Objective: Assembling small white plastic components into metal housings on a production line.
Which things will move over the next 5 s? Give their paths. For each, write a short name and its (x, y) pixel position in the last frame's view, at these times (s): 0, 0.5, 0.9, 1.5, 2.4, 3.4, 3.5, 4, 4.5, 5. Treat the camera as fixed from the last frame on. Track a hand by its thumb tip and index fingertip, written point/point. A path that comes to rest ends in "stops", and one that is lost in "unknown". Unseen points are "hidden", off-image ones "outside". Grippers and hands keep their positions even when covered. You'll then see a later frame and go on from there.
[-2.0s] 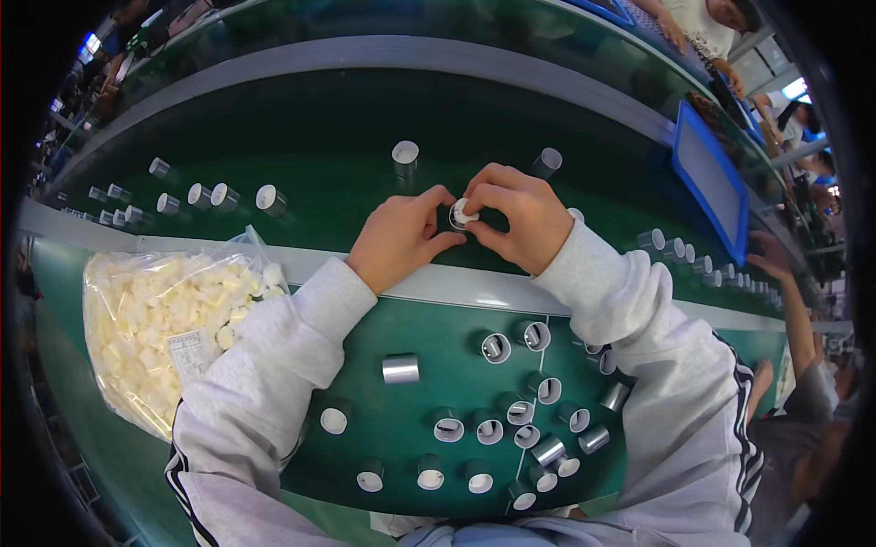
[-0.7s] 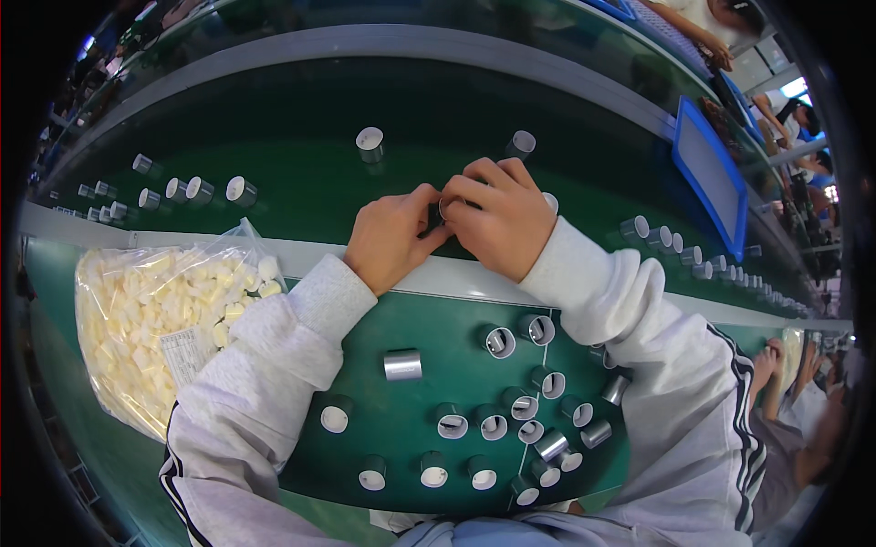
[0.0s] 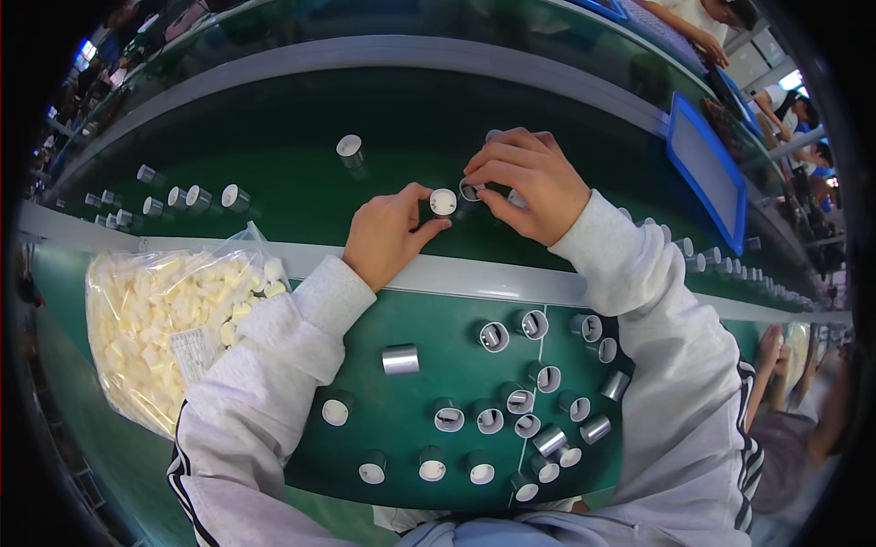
metal housing: (442, 205) (380, 223) stops
white plastic insert: (442, 201) (378, 217) stops
metal housing: (471, 190) (466, 248) (444, 319) hidden hidden (543, 524) (548, 535) (550, 543) outside (539, 316)
white plastic insert: hidden hidden (373, 328) (428, 381) (456, 397) outside outside outside outside (533, 311)
left hand: (442, 224)/(429, 199) (375, 222)/(365, 190) (384, 310)/(402, 270) (411, 363)/(415, 292) (441, 399)/(467, 283) (510, 512)/(557, 490) (513, 517)/(566, 498) (512, 531)/(568, 514) (512, 532)/(560, 510) (514, 313)/(525, 259)
right hand: (489, 197)/(476, 181) (472, 259)/(462, 225) (444, 329)/(425, 293) (447, 393)/(436, 377) (462, 399)/(445, 396) (570, 536)/(577, 541) outside (575, 542)/outside (573, 546)/(576, 538) (550, 321)/(546, 298)

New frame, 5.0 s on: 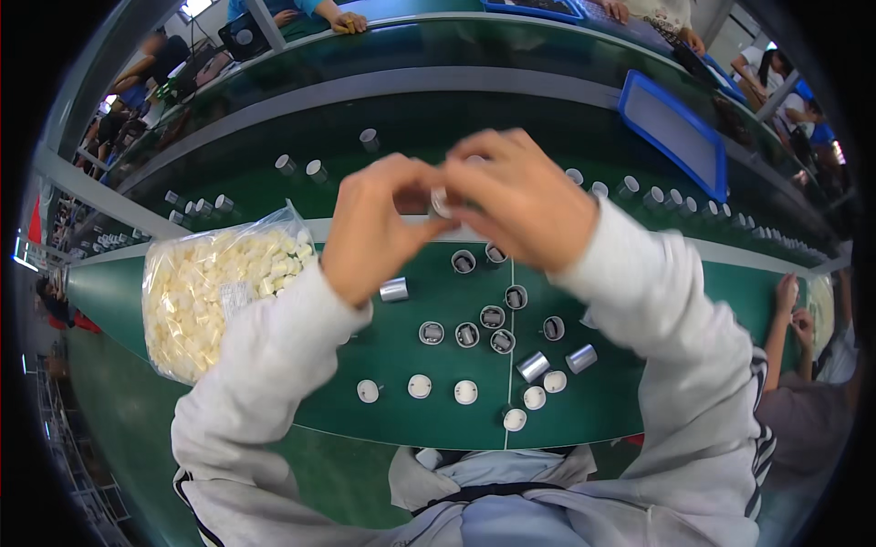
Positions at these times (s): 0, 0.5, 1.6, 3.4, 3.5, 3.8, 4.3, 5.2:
metal housing: (442, 202) hidden (333, 167) stops
white plastic insert: (441, 202) hidden (329, 164) stops
metal housing: hidden hidden hidden (444, 152) (444, 152) (415, 157) (367, 234) (391, 249)
left hand: (445, 222)/(442, 182) (380, 190)/(377, 149) (298, 310)/(290, 294) (315, 295)/(302, 280) (315, 296)/(302, 279) (307, 314)/(292, 288) (309, 310)/(295, 286) (370, 260)/(357, 228)
right hand: (465, 218)/(440, 187) (446, 261)/(435, 251) (430, 185)/(431, 162) (494, 159)/(498, 138) (492, 164)/(494, 136) (411, 178)/(419, 141) (364, 259)/(368, 205) (368, 247)/(382, 217)

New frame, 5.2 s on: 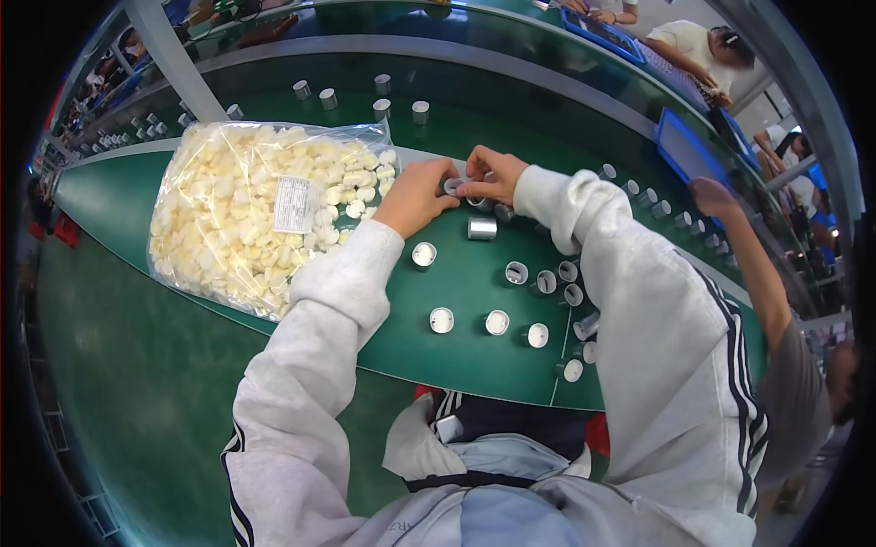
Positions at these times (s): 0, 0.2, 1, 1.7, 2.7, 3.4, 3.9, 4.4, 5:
metal housing: (454, 186) (437, 205) stops
metal housing: hidden hidden hidden (580, 146) (580, 146) (580, 146) (580, 146) (542, 137) (539, 138)
white plastic insert: hidden hidden hidden (465, 227) (556, 286) (570, 226) (549, 153) (535, 155) (532, 155)
left hand: (457, 204)/(454, 170) (436, 224)/(440, 195) (385, 233)/(382, 206) (364, 223)/(361, 203) (544, 295)/(539, 296) (550, 262)/(555, 242) (537, 169)/(527, 143) (533, 174)/(526, 155) (529, 174)/(524, 154)
right hand: (457, 192)/(471, 171) (457, 182)/(469, 176) (443, 206)/(448, 186) (478, 239)/(469, 214) (566, 305)/(568, 256) (590, 234)/(592, 188) (560, 163)/(553, 150) (542, 165)/(538, 153) (538, 167)/(534, 156)

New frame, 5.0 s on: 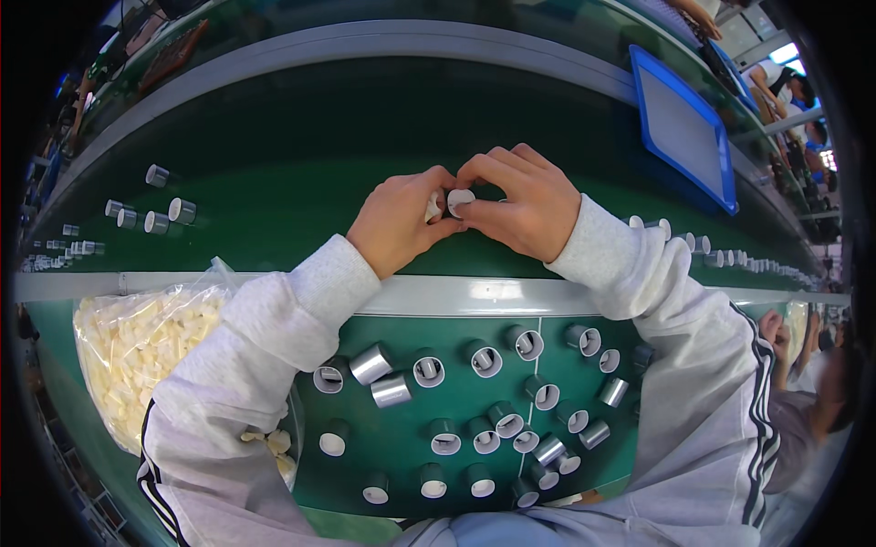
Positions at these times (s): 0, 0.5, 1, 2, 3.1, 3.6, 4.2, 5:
metal housing: hidden hidden hidden hidden (417, 208) (415, 211) (395, 207) (379, 211)
white plastic insert: hidden hidden hidden outside (428, 210) (407, 214) (389, 207) (376, 212)
left hand: (463, 226)/(452, 192) (452, 222)/(442, 192) (440, 218)/(431, 189) (303, 264)/(398, 260) (403, 228)/(409, 192) (414, 230)/(410, 197) (397, 228)/(394, 193) (382, 228)/(379, 200)
right hand: (475, 219)/(465, 207) (467, 214)/(456, 196) (452, 215)/(446, 197) (367, 335)/(376, 301) (445, 214)/(448, 196) (427, 225)/(425, 210) (419, 216)/(409, 202) (403, 217)/(394, 200)

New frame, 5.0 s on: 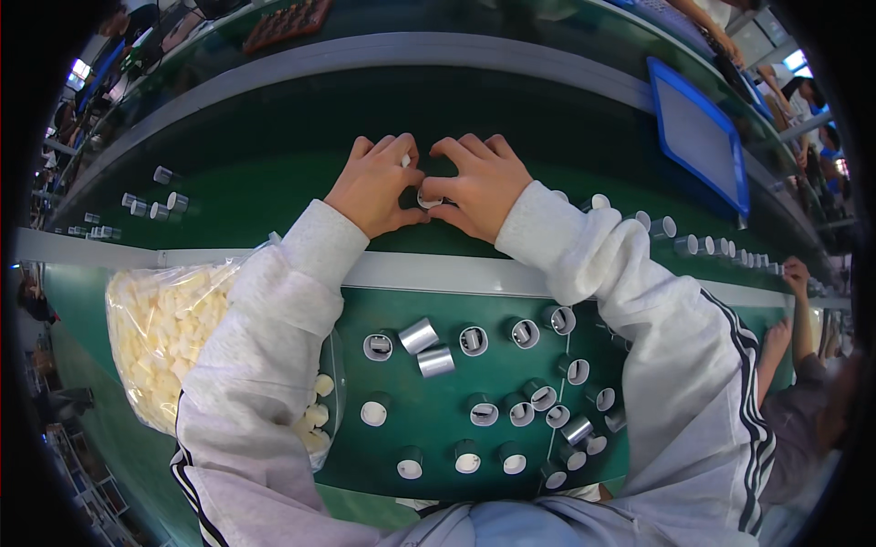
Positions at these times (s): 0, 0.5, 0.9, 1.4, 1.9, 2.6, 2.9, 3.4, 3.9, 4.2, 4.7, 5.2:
metal housing: (428, 198) (419, 202) (421, 200) (320, 201) stops
white plastic insert: (428, 198) (419, 199) (422, 197) (315, 197) stops
metal housing: hidden hidden hidden (411, 186) (452, 362) (438, 416) stops
metal housing: hidden hidden hidden (444, 197) (608, 326) (594, 358) stops
metal housing: hidden hidden hidden hidden (589, 235) (589, 235) (589, 235) (589, 235) (589, 235) (589, 235) (541, 205) (532, 202)
white plastic insert: hidden hidden hidden hidden hidden (396, 445) (440, 489) (497, 468) (567, 329) (587, 197) (543, 205) (529, 201)
white plastic insert: hidden hidden hidden hidden hidden hidden hidden (444, 497) (486, 359) hidden hidden hidden
left hand: (421, 217)/(419, 191) (407, 219)/(408, 192) (403, 216)/(405, 188) (398, 209)/(397, 164) (446, 381)/(441, 349) (414, 459)/(419, 405) (443, 502)/(443, 431) (476, 492)/(493, 474) (553, 351)/(547, 343) (545, 230)/(549, 185) (534, 223)/(529, 193) (522, 219)/(518, 191)
right hand: (441, 207)/(434, 191) (430, 203)/(423, 182) (429, 201)/(417, 186) (446, 219)/(440, 170) (615, 336)/(619, 305) (594, 372)/(589, 351) (486, 503)/(469, 501) (514, 486)/(518, 455) (581, 356)/(601, 343) (592, 216)/(595, 200) (547, 221)/(545, 204) (538, 217)/(536, 204)

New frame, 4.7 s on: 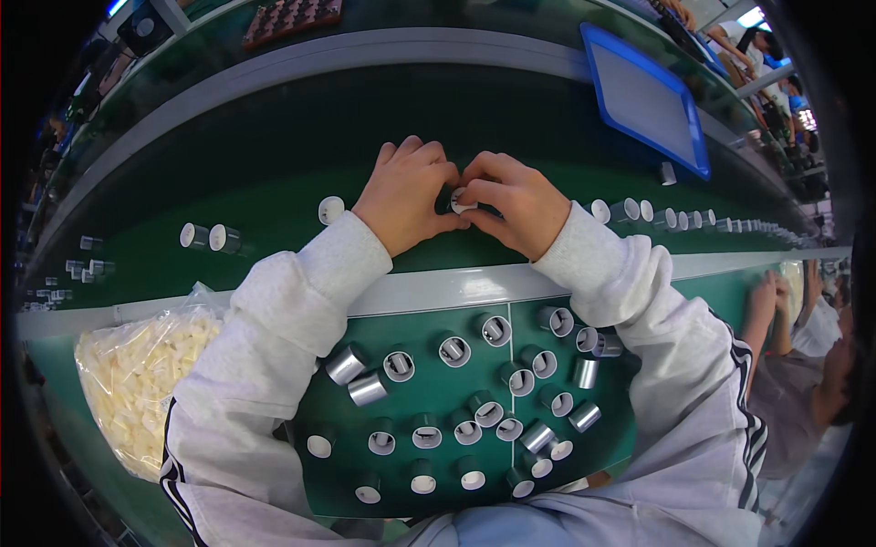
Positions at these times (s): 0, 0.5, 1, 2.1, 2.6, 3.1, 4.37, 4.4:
metal housing: (460, 202) (450, 201) (460, 224) stops
white plastic insert: (464, 201) (450, 199) (461, 218) stops
metal housing: (550, 222) (550, 222) (550, 222) (550, 222) (449, 199) (437, 203) (406, 198) (406, 197)
white plastic insert: hidden hidden (405, 217) (486, 185) (455, 197) (439, 201) (407, 194) (407, 193)
left hand: (460, 221)/(450, 190) (446, 219)/(438, 190) (334, 94)/(419, 114) (474, 203)/(469, 137) (439, 214)/(443, 150) (429, 214)/(437, 155) (401, 211)/(411, 147) (400, 212)/(411, 148)
right hand: (472, 218)/(466, 201) (462, 215)/(456, 202) (467, 242)/(466, 202) (499, 204)/(490, 185) (469, 209)/(458, 195) (455, 211)/(439, 203) (424, 207)/(409, 196) (423, 207)/(408, 197)

